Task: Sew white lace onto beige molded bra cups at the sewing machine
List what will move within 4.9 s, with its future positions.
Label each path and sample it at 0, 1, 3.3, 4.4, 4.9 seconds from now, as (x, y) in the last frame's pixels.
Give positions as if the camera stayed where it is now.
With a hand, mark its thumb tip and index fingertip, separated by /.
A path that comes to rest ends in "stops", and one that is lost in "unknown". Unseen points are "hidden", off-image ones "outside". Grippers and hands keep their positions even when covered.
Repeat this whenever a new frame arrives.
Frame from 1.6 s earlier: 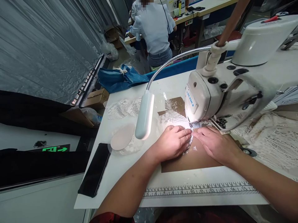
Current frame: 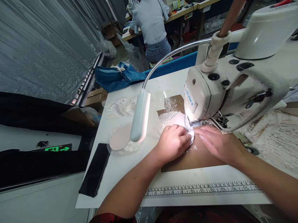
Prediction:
beige bra cup with white lace: (177, 125) (173, 118) (162, 114) stops
beige bra cup with white lace: (121, 138) (121, 138) (195, 151) (194, 154) (186, 146)
left hand: (192, 141)/(190, 138) (190, 137)/(191, 132) (182, 139)/(187, 129) (191, 146)/(190, 128) (189, 148)/(192, 135)

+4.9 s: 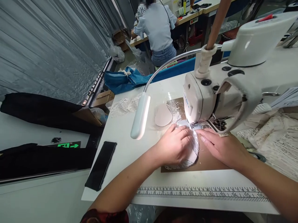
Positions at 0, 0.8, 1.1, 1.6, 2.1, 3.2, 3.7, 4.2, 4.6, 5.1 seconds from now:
beige bra cup with white lace: (184, 147) (181, 145) (180, 143) (180, 140) (179, 136) (175, 130) (176, 128) (178, 129) (176, 127) (175, 129)
left hand: (189, 149)/(192, 137) (192, 149)/(192, 136) (192, 146)/(192, 133) (189, 142)/(193, 133) (187, 139)/(193, 133) (184, 153)/(181, 145) (176, 143)/(173, 150) (174, 135)/(171, 143) (186, 144)/(189, 139) (189, 148)/(192, 137)
right hand: (205, 136)/(196, 133) (205, 137)/(194, 133) (205, 137)/(194, 132) (203, 136)/(195, 132) (204, 140)/(194, 134) (204, 140)/(194, 137) (201, 145)/(190, 142) (201, 146)/(190, 146) (205, 141)/(193, 138) (207, 142)/(195, 138)

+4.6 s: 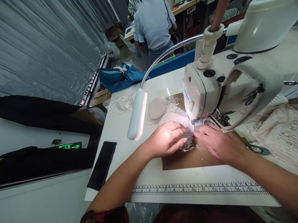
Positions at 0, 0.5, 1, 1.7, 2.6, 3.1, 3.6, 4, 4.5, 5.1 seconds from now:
beige bra cup with white lace: (176, 125) (176, 126) (176, 125) (176, 125) (177, 125) (177, 126) (176, 124) (176, 124) (174, 120) (172, 116)
left hand: (187, 141)/(190, 136) (190, 145)/(193, 134) (191, 149)/(193, 138) (187, 143)/(191, 135) (191, 150)/(195, 142) (192, 150)/(194, 142) (194, 141)/(194, 132) (192, 140)/(193, 131) (190, 137)/(194, 129) (187, 130)/(190, 122)
right hand: (206, 137)/(194, 134) (209, 138)/(196, 134) (210, 136)/(195, 130) (212, 145)/(196, 144) (210, 147)/(200, 149) (209, 145)/(198, 145) (209, 146)/(198, 146) (207, 145)/(198, 145) (211, 136)/(196, 132) (209, 134)/(196, 128)

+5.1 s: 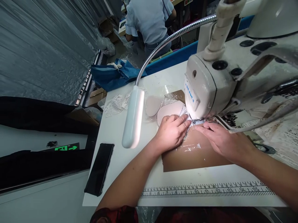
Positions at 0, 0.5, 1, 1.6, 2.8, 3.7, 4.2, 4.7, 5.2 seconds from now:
beige bra cup with white lace: (171, 115) (180, 134) (180, 132) (184, 138) (182, 130) (176, 123) (172, 117) (174, 129) (180, 161)
dark thread snips: (264, 149) (264, 149) (264, 149) (264, 149) (264, 149) (264, 149) (264, 149) (229, 143) (235, 140)
left hand: (188, 130)/(191, 121) (187, 157)/(185, 134) (188, 137)/(179, 146) (193, 162)/(183, 153) (192, 143)/(194, 131) (182, 133)/(189, 127) (178, 127)/(182, 118) (174, 136)/(180, 134) (183, 155)/(181, 133)
right hand: (211, 133)/(197, 127) (206, 134)/(195, 128) (208, 143)/(202, 133) (200, 145)/(200, 144) (212, 147)/(202, 144) (205, 138)/(197, 135) (206, 136)/(193, 129) (245, 151)/(228, 147) (242, 146)/(231, 139)

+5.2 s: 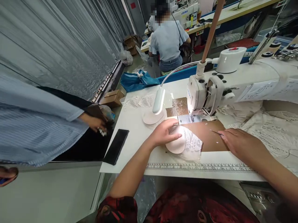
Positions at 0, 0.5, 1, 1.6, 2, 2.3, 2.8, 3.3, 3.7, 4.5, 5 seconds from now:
beige bra cup with white lace: (152, 117) (152, 117) (152, 117) (152, 117) (152, 117) (152, 117) (152, 117) (152, 117) (152, 117) (164, 131) (171, 143)
beige bra cup with white lace: (178, 141) (178, 144) (178, 143) (178, 138) (178, 137) (179, 139) (184, 144) (186, 149) (186, 149) (201, 144) (203, 150)
dark thread snips: (219, 133) (216, 134) (197, 132) (203, 145) (202, 132) (201, 133) (197, 131) (197, 129) (197, 135) (198, 155) (187, 131)
left hand: (181, 136)/(181, 123) (185, 137)/(186, 126) (184, 137)/(183, 136) (178, 136)/(181, 141) (177, 136)/(183, 126) (174, 134)/(178, 123) (179, 137)/(175, 139) (190, 136)/(191, 139) (191, 138)/(192, 139) (169, 122)/(169, 117) (173, 126)/(174, 126)
right hand: (224, 137)/(218, 134) (206, 135)/(204, 133) (192, 135)/(194, 138) (200, 141)/(195, 142) (195, 135)/(195, 135) (194, 137)/(193, 135) (189, 134)/(190, 137) (197, 131)/(192, 130) (192, 139)/(188, 136) (207, 154)/(203, 157) (180, 132)/(187, 137)

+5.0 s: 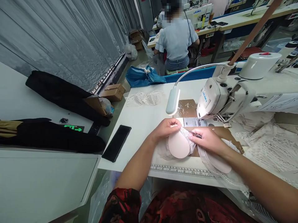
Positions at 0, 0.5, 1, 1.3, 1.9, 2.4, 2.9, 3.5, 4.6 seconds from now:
beige bra cup with white lace: (179, 145) (182, 148) (184, 149) (184, 150) (189, 150) (184, 148) (184, 148) (185, 149) (192, 142)
dark thread snips: (196, 134) (201, 131) (199, 134) (198, 134) (201, 136) (197, 134) (200, 130) (199, 134) (208, 132)
left hand: (181, 127)/(181, 127) (193, 137)/(190, 138) (194, 138)/(193, 139) (194, 138)/(189, 141) (181, 143)/(183, 136) (188, 136)/(188, 128) (193, 136)/(193, 136) (194, 137)/(195, 136) (183, 124)/(180, 126)
right hand: (188, 135)/(195, 140) (194, 133)/(191, 133) (195, 135)/(192, 135) (193, 134)/(193, 137) (193, 137)/(198, 144) (190, 135)/(191, 138) (198, 130)/(192, 128) (193, 134)/(192, 135) (205, 132)/(200, 131)

